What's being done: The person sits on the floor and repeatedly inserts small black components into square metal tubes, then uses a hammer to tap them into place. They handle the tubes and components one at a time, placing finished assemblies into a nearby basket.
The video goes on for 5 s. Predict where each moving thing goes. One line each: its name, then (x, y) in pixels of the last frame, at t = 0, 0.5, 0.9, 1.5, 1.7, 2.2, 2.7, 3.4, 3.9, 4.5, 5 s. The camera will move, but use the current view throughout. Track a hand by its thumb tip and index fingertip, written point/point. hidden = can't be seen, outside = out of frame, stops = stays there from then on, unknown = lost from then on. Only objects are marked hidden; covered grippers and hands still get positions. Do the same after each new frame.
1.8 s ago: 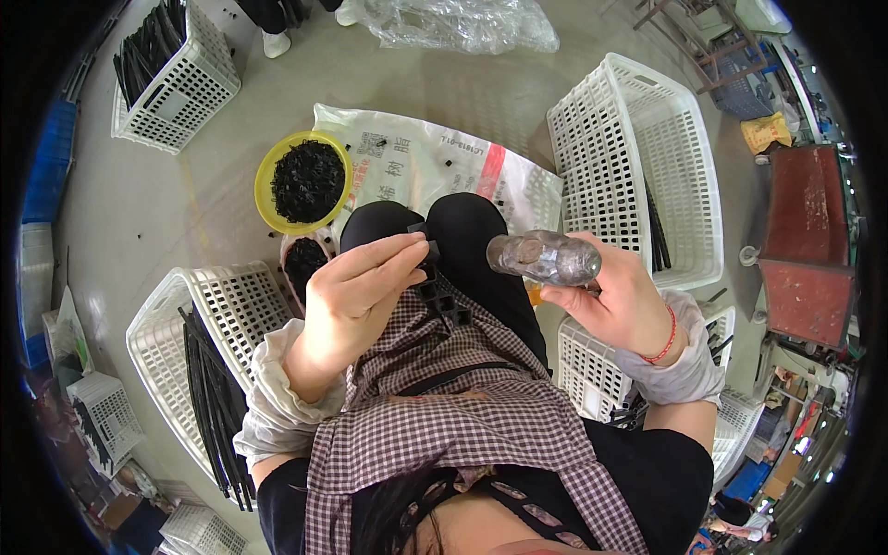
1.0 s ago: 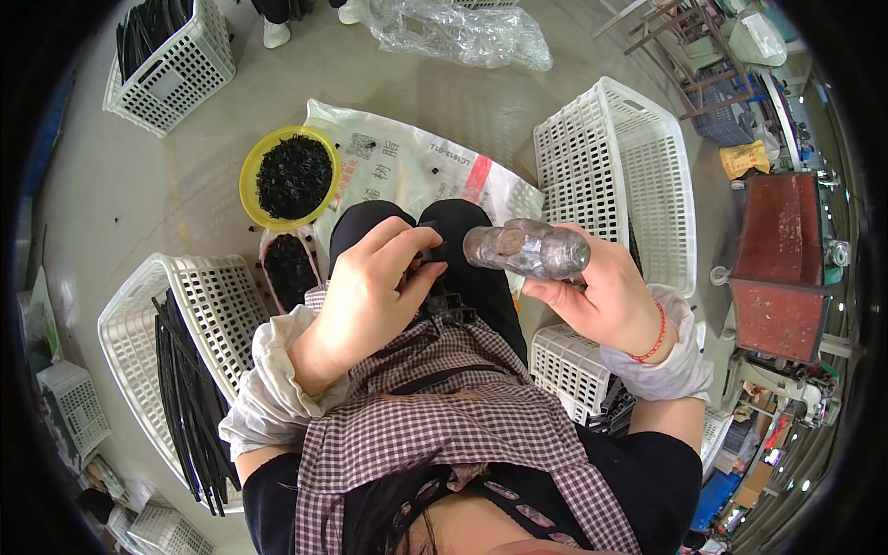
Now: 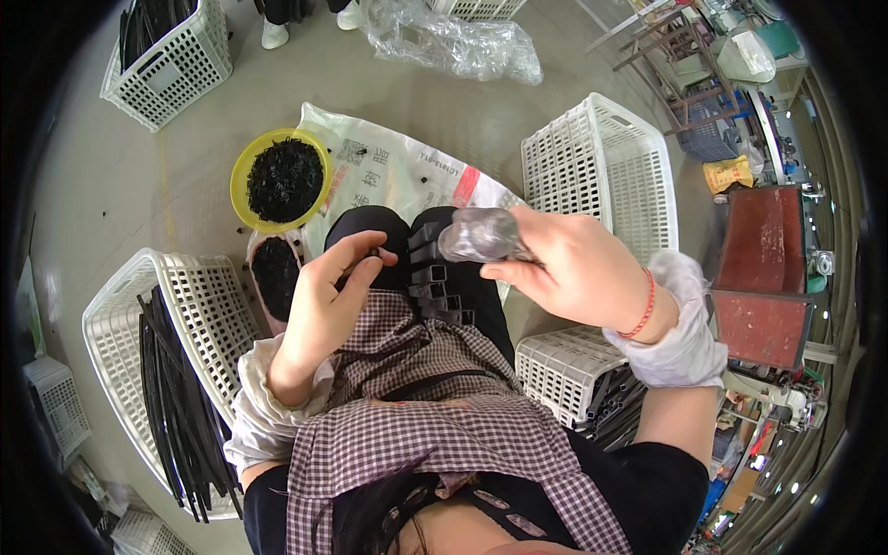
metal hammer: (486, 237) (544, 251) (546, 247) (436, 197) (434, 197) (431, 204) (495, 205) (512, 257) (521, 263) (522, 266) (547, 275)
handful of black plastic end caps: (373, 254) (386, 263) (421, 248) hidden hidden hidden (355, 212) (392, 257) (420, 253) (424, 252) (350, 274)
left hand: (372, 262)/(379, 236) (389, 273)/(395, 247) (418, 258)/(427, 233) (409, 268)/(428, 238) (400, 265)/(419, 237) (400, 254)/(412, 235) (363, 219)/(375, 195) (400, 263)/(406, 234) (434, 272)/(425, 241) (436, 275)/(426, 230) (364, 268)/(364, 260)
right hand: (492, 276)/(497, 230) (534, 289)/(536, 245) (536, 282)/(537, 242) (436, 242)/(421, 213) (431, 243)/(416, 210) (425, 251)/(410, 209) (485, 242)/(481, 220) (503, 287)/(510, 267) (513, 294)/(520, 275) (514, 300)/(521, 276) (540, 313)/(553, 250)

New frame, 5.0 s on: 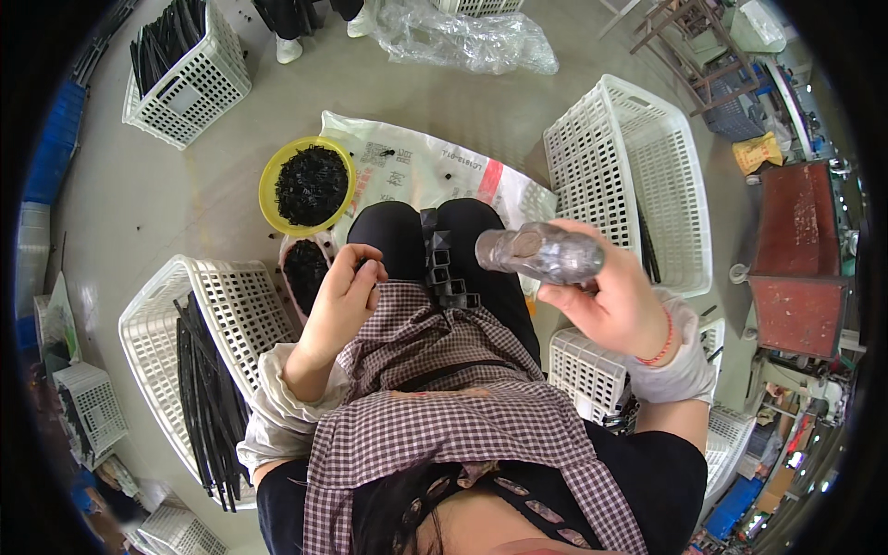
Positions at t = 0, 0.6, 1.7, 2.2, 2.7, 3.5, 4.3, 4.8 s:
metal hammer: (542, 255) (523, 223) (545, 236) (561, 258) (559, 262) (547, 266) (545, 262) (562, 274)
handful of black plastic end caps: (365, 269) (387, 270) (397, 271) (418, 269) (419, 267) (376, 269) (402, 277) (409, 274)
left hand: (377, 262)/(378, 255) (390, 268)/(399, 262) (420, 281)/(400, 261) (445, 279)/(429, 253) (438, 278)/(438, 248) (390, 273)/(391, 256) (410, 284)/(414, 264) (419, 288)/(424, 257)
right hand: (540, 296)/(546, 229) (513, 262)/(517, 222) (530, 272)/(532, 227) (550, 289)/(551, 251) (550, 294)/(551, 256) (538, 310)/(546, 258) (535, 298)/(535, 257) (550, 304)/(552, 270)

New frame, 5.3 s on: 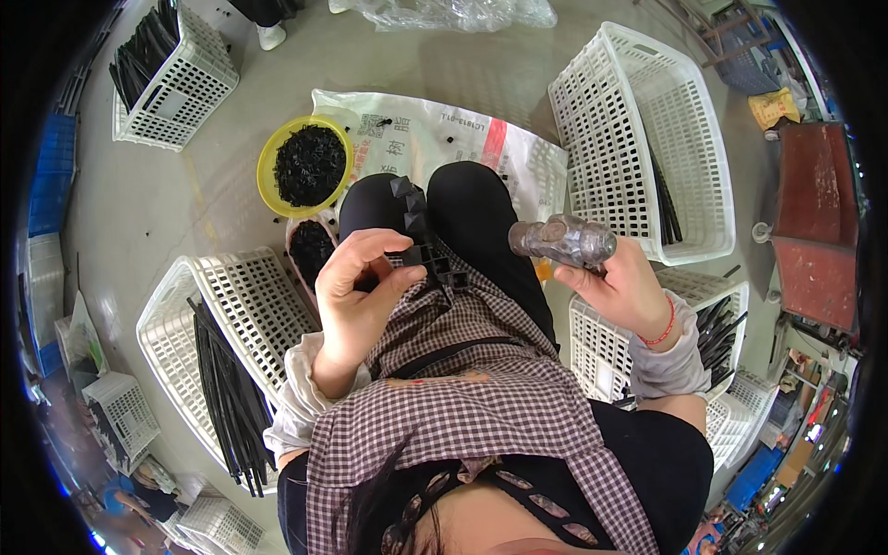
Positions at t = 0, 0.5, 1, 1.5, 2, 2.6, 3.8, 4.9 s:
metal hammer: (563, 243) (559, 246) (543, 264) (483, 226) (556, 246) (565, 253) (645, 334) (576, 263)
handful of black plastic end caps: (402, 258) (411, 259) (353, 280) (382, 266) (399, 279) (417, 269) (362, 268) (422, 282)
left hand: (420, 273)/(407, 247) (425, 273)/(403, 254) (347, 250)/(350, 243) (371, 259)/(383, 251) (418, 285)/(399, 259) (435, 282)/(428, 262) (376, 271)/(370, 253) (423, 299)/(417, 267)
right hand: (552, 276)/(557, 242) (549, 280)/(554, 248) (531, 314)/(540, 246) (477, 275)/(488, 220) (546, 283)/(540, 238) (554, 290)/(556, 252) (537, 327)/(552, 278) (561, 297)/(559, 258)

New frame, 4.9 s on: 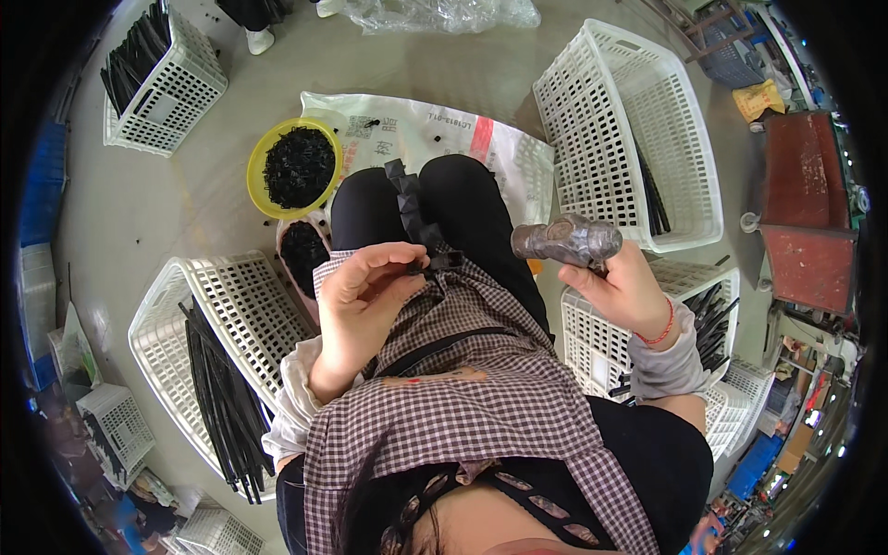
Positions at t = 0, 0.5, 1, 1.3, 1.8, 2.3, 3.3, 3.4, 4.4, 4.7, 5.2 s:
metal hammer: (568, 243) (571, 241) (570, 243) (568, 247) (560, 256) (541, 255) (560, 212) (559, 208) (523, 201) (555, 205) hidden
bundle of black square tubes: (420, 229) (416, 223) (416, 223) (415, 220) (426, 221) (433, 225) (436, 214) (436, 210) (372, 172) (343, 165) (421, 191)
handful of black plastic end caps: (416, 266) (444, 263) hidden hidden hidden hidden hidden hidden hidden hidden hidden
left hand: (418, 284)/(411, 251) (454, 279)/(443, 247) (460, 275)/(444, 248) (456, 285)/(438, 229) (460, 276)/(448, 239) (464, 280)/(424, 208) (475, 268)/(388, 159) (477, 262)/(390, 156) (410, 161)/(392, 149) (406, 133)/(334, 86) (165, 393)/(125, 320)
right hand: (555, 276)/(551, 239) (561, 275)/(555, 235) (559, 279)/(554, 238) (556, 288)/(555, 246) (542, 310)/(546, 263) (530, 303)/(532, 258) (548, 241)/(544, 208) (549, 238)/(546, 209) (525, 202)/(526, 193) (510, 157)/(461, 186) (645, 154)/(631, 112)

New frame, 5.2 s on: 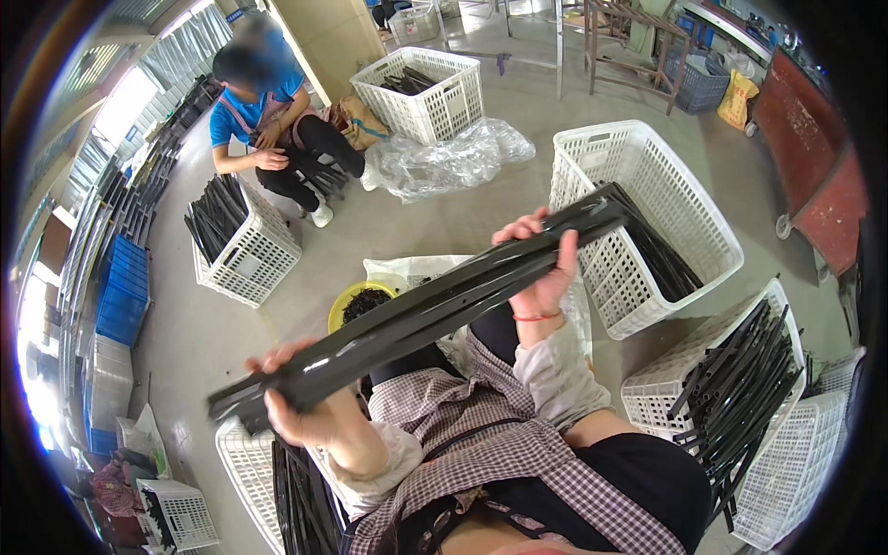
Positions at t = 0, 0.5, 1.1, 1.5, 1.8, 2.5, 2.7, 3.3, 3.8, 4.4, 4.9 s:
bundle of black square tubes: (423, 311) (548, 278) (438, 320) (459, 299) (470, 313) (483, 314) (480, 315) (484, 321) (456, 329) (461, 332) (483, 322)
left hand: (269, 400)/(253, 363) (404, 317)/(447, 315) (468, 352)/(405, 297) (480, 345)/(416, 276) (496, 353)/(435, 282) (520, 355)/(442, 288) (514, 361)/(439, 288) (502, 340)/(446, 301) (485, 369)/(434, 312) (390, 359)/(389, 358) (404, 346)/(373, 350)
right hand: (574, 235)/(549, 211) (583, 254)/(596, 225) (431, 342)/(426, 303) (465, 278)/(441, 289) (472, 290)/(447, 278) (483, 298)/(463, 285) (482, 300)/(463, 293) (460, 298)/(457, 278) (460, 332)/(450, 283) (488, 333)/(464, 288) (513, 334)/(498, 276)

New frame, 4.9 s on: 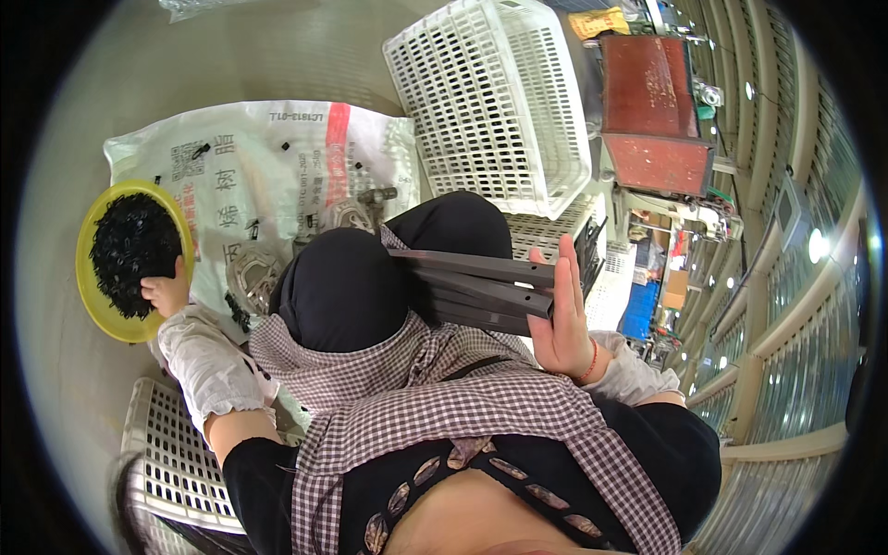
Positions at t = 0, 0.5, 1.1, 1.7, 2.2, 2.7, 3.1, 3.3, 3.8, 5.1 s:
metal hammer: (375, 198) (375, 198) (375, 198) (375, 198) (375, 198) (375, 198) (375, 198) (375, 198) (379, 206) (563, 281)
bundle of black square tubes: (475, 291) (473, 285) (471, 282) (466, 309) (444, 357) (414, 402) (418, 373) (418, 373) (418, 373) (434, 357)
handful of small black plastic inserts: hidden hidden hidden (152, 302) (174, 355) (321, 356) (334, 310) (313, 304) (317, 312) (456, 384)
left hand: (180, 257)/(142, 283) (174, 261)/(153, 280) (152, 275)/(147, 276) (131, 286)/(133, 272) (142, 344)/(145, 320) (304, 316)/(296, 306) (323, 290)/(309, 266) (310, 307)/(288, 278) (312, 319)/(300, 297) (458, 381)/(472, 362)
right hand: (528, 310)/(558, 254) (542, 297)/(554, 245) (544, 291)/(554, 241) (526, 308)/(532, 257) (475, 356)/(476, 328) (460, 433)/(463, 400) (404, 228)/(401, 217) (354, 249)/(350, 245) (365, 246)/(364, 237) (516, 282)/(518, 248)

